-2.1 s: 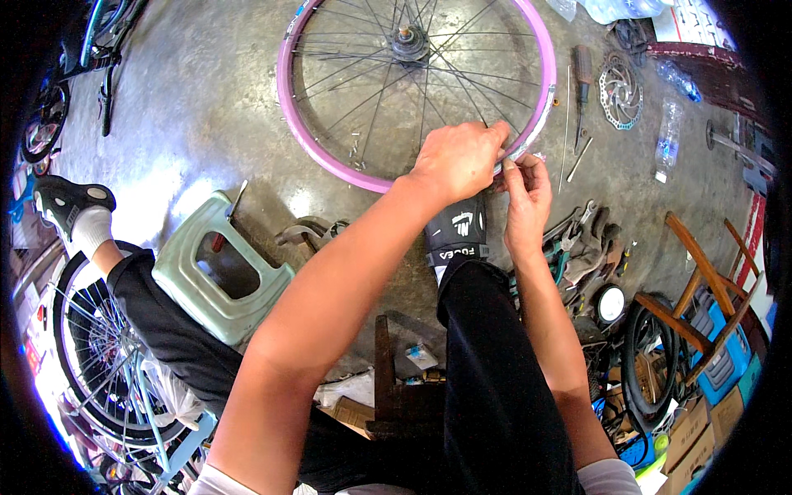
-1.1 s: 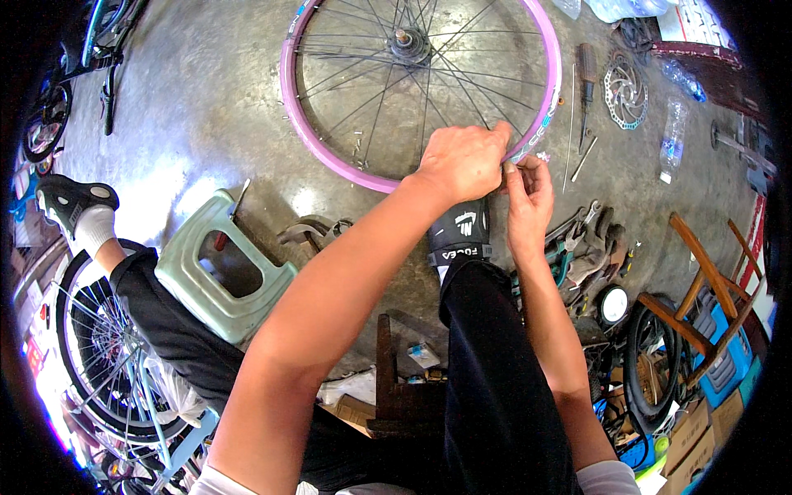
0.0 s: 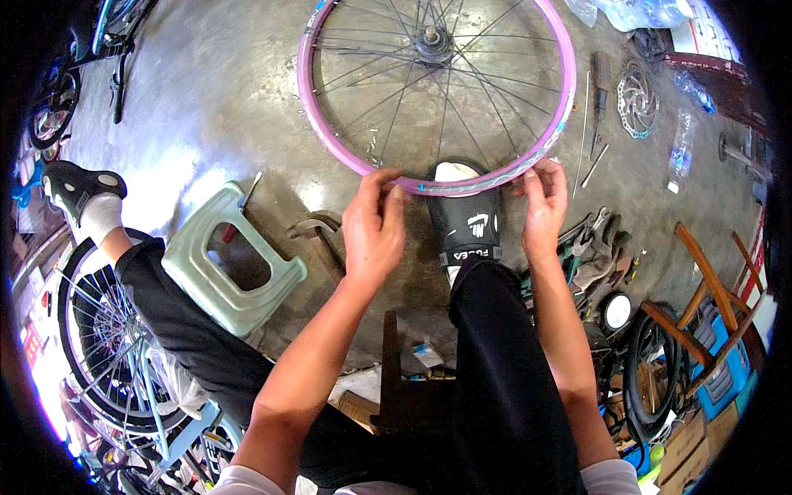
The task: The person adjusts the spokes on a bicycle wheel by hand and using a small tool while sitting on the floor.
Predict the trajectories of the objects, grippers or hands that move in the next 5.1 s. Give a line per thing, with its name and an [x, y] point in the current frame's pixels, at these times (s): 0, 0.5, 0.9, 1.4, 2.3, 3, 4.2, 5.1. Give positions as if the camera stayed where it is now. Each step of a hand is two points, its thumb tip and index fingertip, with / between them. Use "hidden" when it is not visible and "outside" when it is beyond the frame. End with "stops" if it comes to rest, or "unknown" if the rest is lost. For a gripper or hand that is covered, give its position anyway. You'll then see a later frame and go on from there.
left hand: [395, 191]/[395, 174] [384, 183]/[382, 190] [386, 175]/[376, 186] [385, 181]/[375, 186] [380, 184]/[369, 177] [456, 183]/[458, 184] [367, 67]/[368, 58] [373, 60]/[372, 43]
right hand: [530, 170]/[529, 162] [554, 162]/[531, 159] [557, 151]/[537, 150] [547, 160]/[534, 163] [532, 160]/[520, 172] [469, 189]/[464, 169] [453, 104]/[444, 94] [423, 81]/[415, 88]

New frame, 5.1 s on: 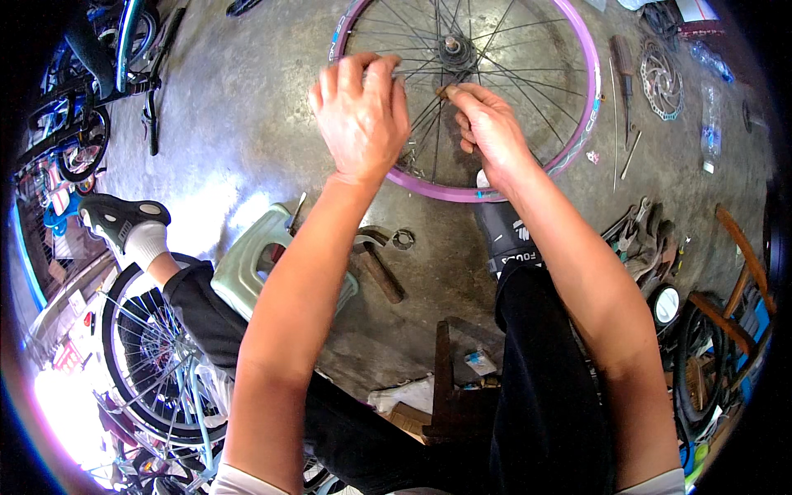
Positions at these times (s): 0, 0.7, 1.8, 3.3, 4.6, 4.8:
pink-rimmed bicycle wheel: [457, 54] [456, 55] [459, 50] [461, 57] [473, 58] [476, 57]
small brass spoke tool: [443, 93] [446, 124] hidden hidden hidden hidden
left hand: [399, 75]/[395, 58] [404, 90]/[399, 78] [479, 124]/[483, 138] [514, 126]/[520, 122] stops
right hand: [451, 89]/[444, 98] [452, 116]/[444, 129] [476, 183]/[478, 185] [591, 152]/[573, 174] [590, 175]/[583, 180] [589, 180]/[581, 174]

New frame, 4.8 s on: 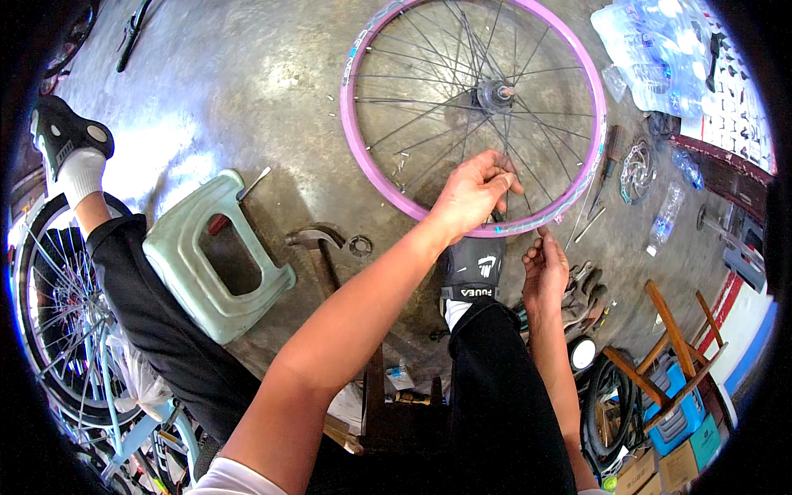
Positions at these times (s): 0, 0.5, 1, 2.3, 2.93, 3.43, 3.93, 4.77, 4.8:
left hand: [511, 176]/[514, 174] [521, 183]/[520, 182] [514, 180]/[503, 173] [512, 185]/[506, 190] stops
right hand: [548, 235]/[541, 228] [541, 232]/[543, 224] [524, 223]/[526, 218] stops

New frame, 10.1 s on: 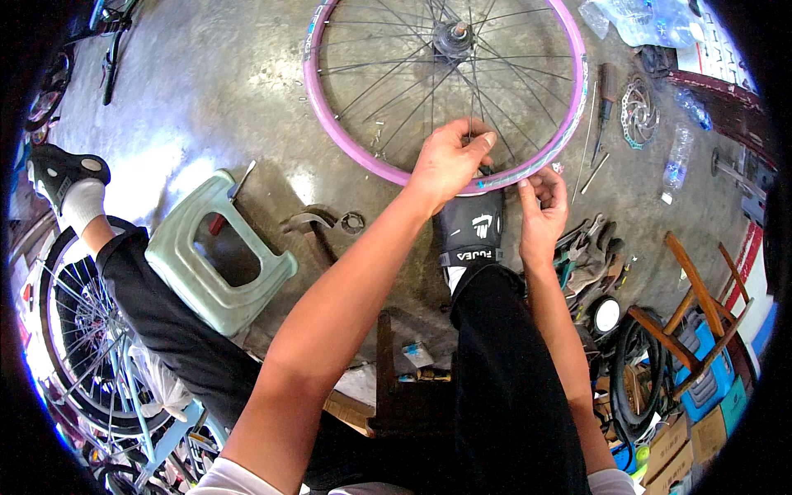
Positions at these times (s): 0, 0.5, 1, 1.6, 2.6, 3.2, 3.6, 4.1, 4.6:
left hand: [491, 137]/[489, 136] [357, 205]/[349, 197] [372, 172]/[365, 163] [381, 166]/[366, 162] [413, 202]/[417, 204] [464, 216]/[459, 213] [457, 152]/[438, 143] [487, 148]/[464, 155] [523, 130]/[508, 143]
right hand: [521, 181]/[532, 169] [530, 196]/[536, 185] [531, 206]/[538, 193] [519, 200]/[524, 188] [463, 218]/[464, 200] [482, 223]/[485, 211] [521, 184]/[519, 181] [543, 150]/[538, 149] [576, 135]/[571, 132]

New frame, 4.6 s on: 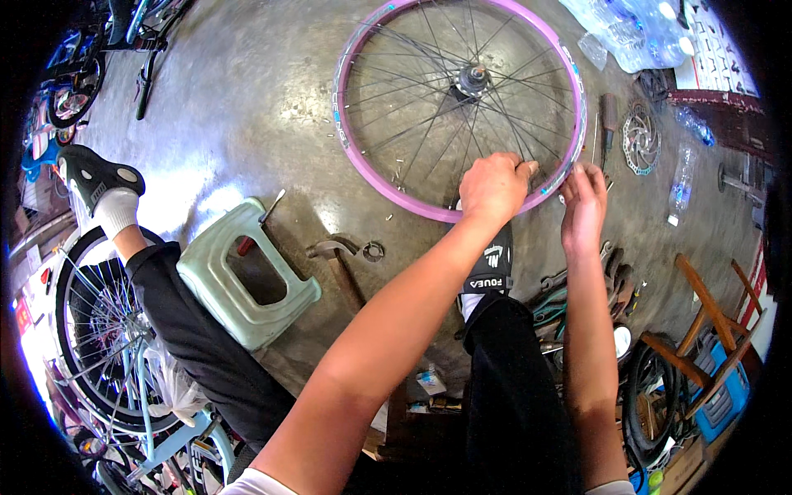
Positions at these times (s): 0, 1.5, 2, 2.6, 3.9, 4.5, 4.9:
right hand: [578, 166]/[574, 164] [524, 208]/[525, 204] stops

